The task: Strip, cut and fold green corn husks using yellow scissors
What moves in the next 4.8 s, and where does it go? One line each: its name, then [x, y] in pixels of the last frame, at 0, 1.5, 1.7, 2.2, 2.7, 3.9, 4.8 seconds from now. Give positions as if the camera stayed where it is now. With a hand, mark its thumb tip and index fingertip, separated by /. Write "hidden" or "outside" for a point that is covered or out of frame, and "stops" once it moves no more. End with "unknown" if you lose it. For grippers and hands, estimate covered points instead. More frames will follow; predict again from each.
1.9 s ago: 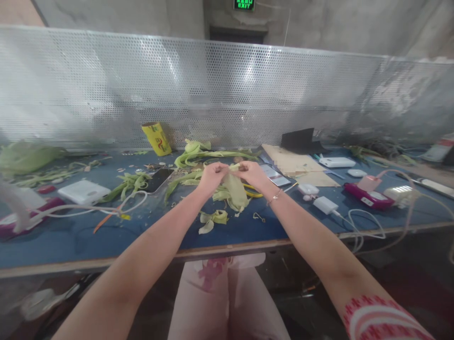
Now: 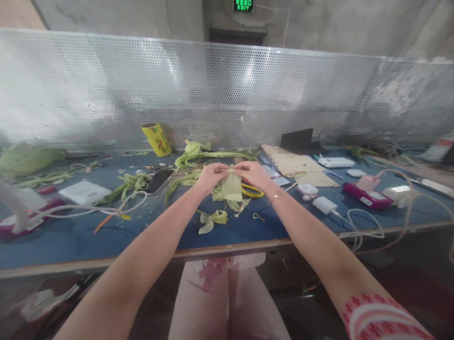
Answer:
right hand: [233, 171]/[231, 169] [233, 172]/[231, 174] [234, 175]/[232, 175] [232, 175]/[230, 175] [233, 175]/[231, 173] [234, 170]/[236, 178] [234, 171]/[230, 172]

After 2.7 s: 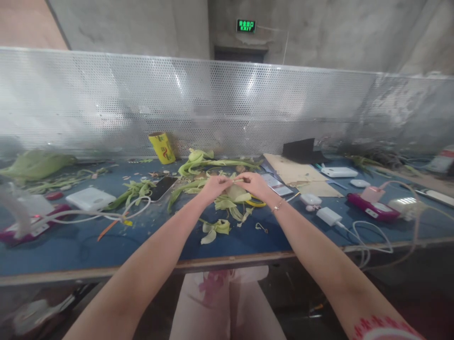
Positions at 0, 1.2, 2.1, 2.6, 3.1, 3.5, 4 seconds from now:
pale green corn husk: [237, 193] [235, 196] [232, 198] [227, 197] [228, 197] [231, 199] [233, 198]

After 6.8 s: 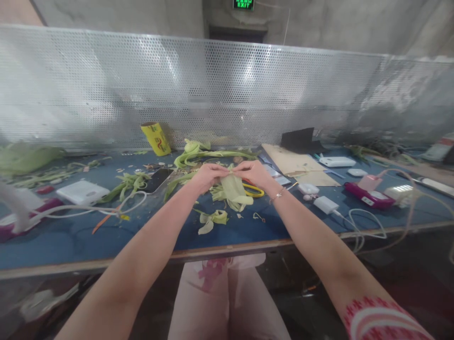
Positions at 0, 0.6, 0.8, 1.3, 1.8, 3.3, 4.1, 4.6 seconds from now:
pale green corn husk: [233, 188] [231, 188] [234, 189] [237, 190] [239, 187] [239, 186] [215, 155] [203, 149]
yellow-handled scissors: [250, 189] [250, 189] [250, 189] [250, 189] [250, 189] [250, 189] [245, 186] [240, 170]
left hand: [231, 174]/[228, 172] [230, 176]/[226, 171] [229, 178]/[226, 173] [233, 180]/[231, 178] [235, 182]/[231, 178] [236, 184]/[234, 182] [216, 161]/[210, 163] [205, 154]/[200, 158]
right hand: [233, 174]/[231, 172] [232, 173]/[230, 173] [232, 176]/[230, 175] [232, 178]/[230, 177] [231, 177]/[230, 176] [234, 175]/[229, 178] [246, 188]/[249, 186] [237, 175]/[246, 173]

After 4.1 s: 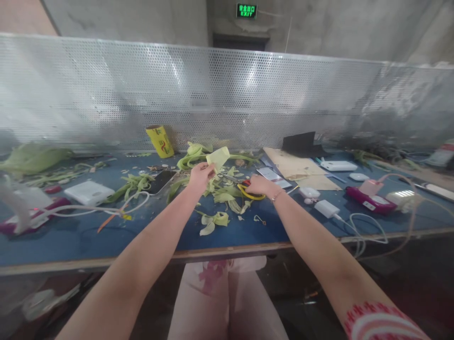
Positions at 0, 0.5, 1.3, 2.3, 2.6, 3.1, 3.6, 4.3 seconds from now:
pale green corn husk: [217, 158] [206, 152] [218, 156] [222, 169] [231, 173] [232, 177] [232, 177] [229, 175]
yellow-handled scissors: [246, 189] [242, 173] [236, 177] [245, 188] stops
left hand: [219, 164]/[212, 166] [208, 157]/[203, 161] [219, 163]/[213, 166] [228, 169]/[222, 171] [235, 182]/[230, 184] [234, 183]/[234, 181] [233, 174]/[233, 175] [232, 178]/[232, 175]
right hand: [248, 191]/[251, 189] [239, 178]/[248, 176] [229, 179]/[238, 186] [241, 182]/[244, 180] [234, 175]/[231, 164] [235, 179]/[233, 178] [235, 175]/[233, 175] [233, 174]/[232, 177]

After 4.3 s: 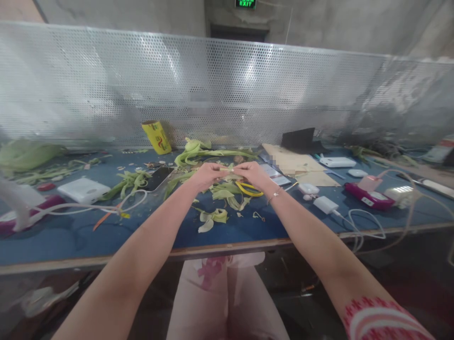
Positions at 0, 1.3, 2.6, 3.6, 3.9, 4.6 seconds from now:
pale green corn husk: [227, 172] [228, 176] [228, 168] [208, 155] [213, 157] [211, 154]
yellow-handled scissors: [245, 187] [245, 187] [245, 187] [250, 184] [249, 185] [250, 157]
left hand: [231, 174]/[230, 172] [233, 173]/[230, 173] [230, 172]/[228, 174] [210, 154]/[212, 161] [215, 157]/[215, 164] [211, 154]/[212, 160]
right hand: [232, 171]/[231, 173] [232, 175]/[231, 172] [238, 175]/[238, 170] [252, 186]/[252, 184] [251, 188]/[254, 188] [244, 161]/[244, 164]

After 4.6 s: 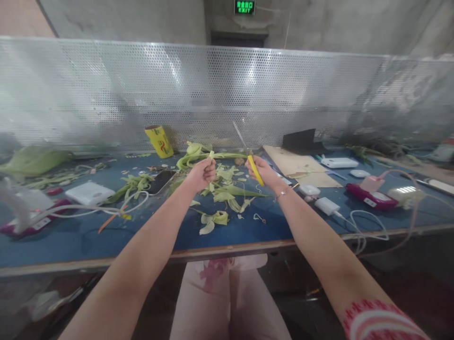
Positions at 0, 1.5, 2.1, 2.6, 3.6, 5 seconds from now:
pale green corn husk: [211, 157] [214, 162] [214, 167] [229, 174] [225, 163] [219, 164]
yellow-handled scissors: [250, 159] [235, 178] [242, 169] [242, 167] [249, 166] [239, 178]
left hand: [212, 157]/[212, 163] [217, 159]/[214, 167] [216, 161]/[217, 165] [236, 176]/[232, 180] [231, 165]/[233, 165] [223, 164]/[218, 171]
right hand: [244, 163]/[244, 166] [230, 182]/[241, 185] [237, 174]/[245, 178] [229, 177]/[236, 174] [230, 167]/[239, 169] [232, 182]/[242, 183]

